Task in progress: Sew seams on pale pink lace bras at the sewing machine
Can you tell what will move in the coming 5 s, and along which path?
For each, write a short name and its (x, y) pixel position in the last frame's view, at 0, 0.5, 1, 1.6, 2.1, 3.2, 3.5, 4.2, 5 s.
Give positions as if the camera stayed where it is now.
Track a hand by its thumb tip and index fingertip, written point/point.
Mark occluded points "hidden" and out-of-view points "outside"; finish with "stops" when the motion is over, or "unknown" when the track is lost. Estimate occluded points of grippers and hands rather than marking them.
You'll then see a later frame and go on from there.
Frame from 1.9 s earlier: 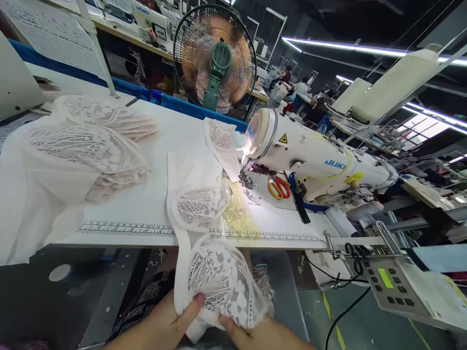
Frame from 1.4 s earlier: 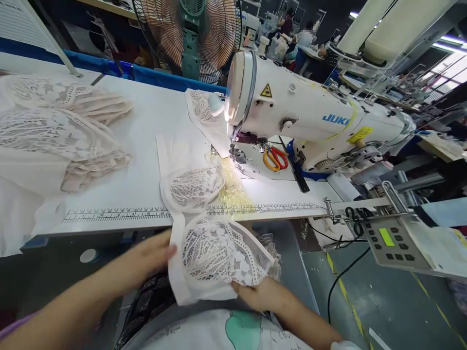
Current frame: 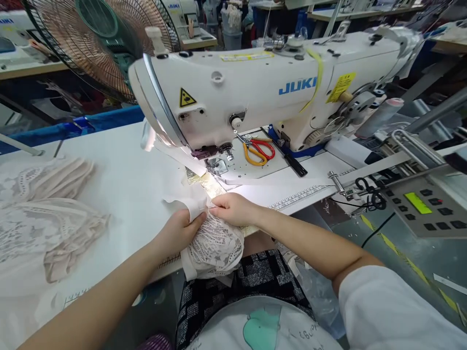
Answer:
pale pink lace bra: (212, 238) (226, 282) (232, 262) (218, 256) (221, 246) (227, 241) (226, 240) (211, 228) (186, 223)
left hand: (215, 218)/(202, 229) (214, 242)/(218, 238) (212, 203)/(211, 203) (183, 178)/(191, 175) (197, 186)/(205, 179) (202, 185)/(206, 179) (203, 185)/(207, 179) (196, 176)/(199, 178) (206, 189)/(211, 194)
right hand: (209, 211)/(225, 213) (264, 238)/(256, 230) (234, 297)/(210, 275) (219, 286)/(206, 264) (225, 267)/(211, 260) (233, 257)/(216, 252) (234, 259)/(214, 249) (228, 221)/(202, 239) (210, 202)/(176, 215)

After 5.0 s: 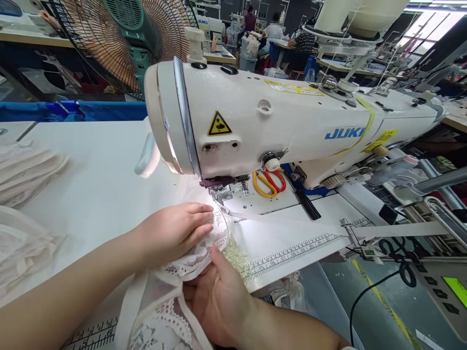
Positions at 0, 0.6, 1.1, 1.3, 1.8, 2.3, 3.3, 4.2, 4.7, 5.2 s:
pale pink lace bra: (175, 272) (171, 274) (169, 272) (166, 271) (169, 267) (172, 260) (174, 296) (165, 262) (166, 241) (167, 229)
left hand: (211, 226)/(212, 226) (213, 223)/(207, 225) (212, 229)/(208, 207) (211, 231)/(208, 208) (212, 225)/(205, 205) (207, 217)/(200, 206) (200, 257)/(211, 250) (199, 220)/(210, 226) (196, 203)/(209, 209) (187, 192)/(198, 198)
right hand: (211, 242)/(164, 259) (207, 242)/(167, 240) (205, 242)/(162, 243) (202, 245)/(161, 246) (198, 234)/(164, 254) (200, 235)/(150, 264) (226, 233)/(226, 239) (209, 236)/(213, 220) (207, 231)/(213, 207) (209, 229)/(213, 210)

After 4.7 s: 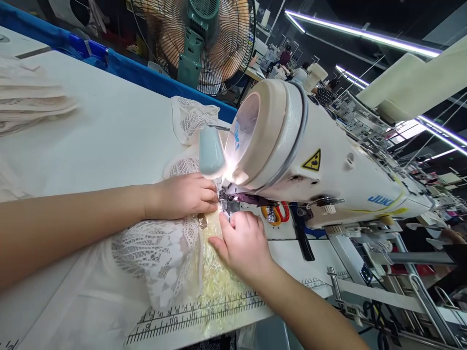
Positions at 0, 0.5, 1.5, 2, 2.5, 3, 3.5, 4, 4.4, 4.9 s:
pale pink lace bra: (161, 238) (167, 224) (178, 240) (181, 242) (187, 240) (185, 237) (188, 228) (189, 216) (193, 202) (195, 193)
left hand: (209, 207)/(216, 215) (202, 191)/(208, 201) unknown
right hand: (207, 239)/(219, 215) (213, 239)/(222, 220) (219, 250)/(211, 249) (223, 249)/(213, 240) (229, 241)/(220, 231) (232, 238)/(221, 230) (235, 248)/(222, 242) (237, 263)/(218, 237) (236, 250)/(221, 219) (226, 259)/(220, 207)

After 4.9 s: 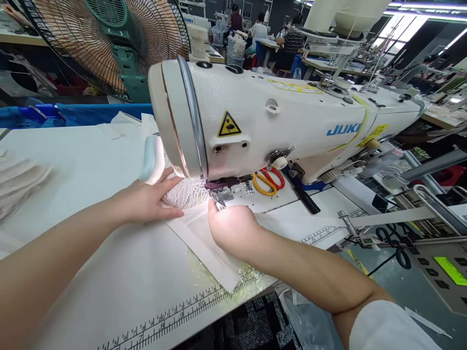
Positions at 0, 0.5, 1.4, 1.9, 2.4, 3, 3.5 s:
pale pink lace bra: (190, 199) (188, 196) (178, 186) (176, 179) (171, 166) (156, 154) (156, 154)
right hand: (231, 243)/(212, 202) (242, 242)/(221, 224) (242, 236)/(223, 229) (245, 234)/(216, 211) (226, 238)/(212, 206) (213, 231)/(211, 211) (219, 239)/(215, 221)

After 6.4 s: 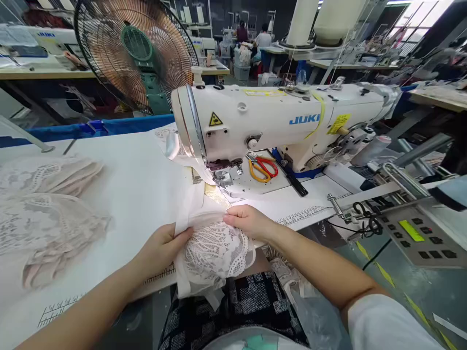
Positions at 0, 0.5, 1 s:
pale pink lace bra: (213, 248) (213, 250) (231, 279)
left hand: (201, 230)/(198, 240) (214, 222)/(203, 241) (226, 246)/(227, 245)
right hand: (219, 223)/(237, 226) (220, 225)/(235, 227) (250, 239)/(242, 237)

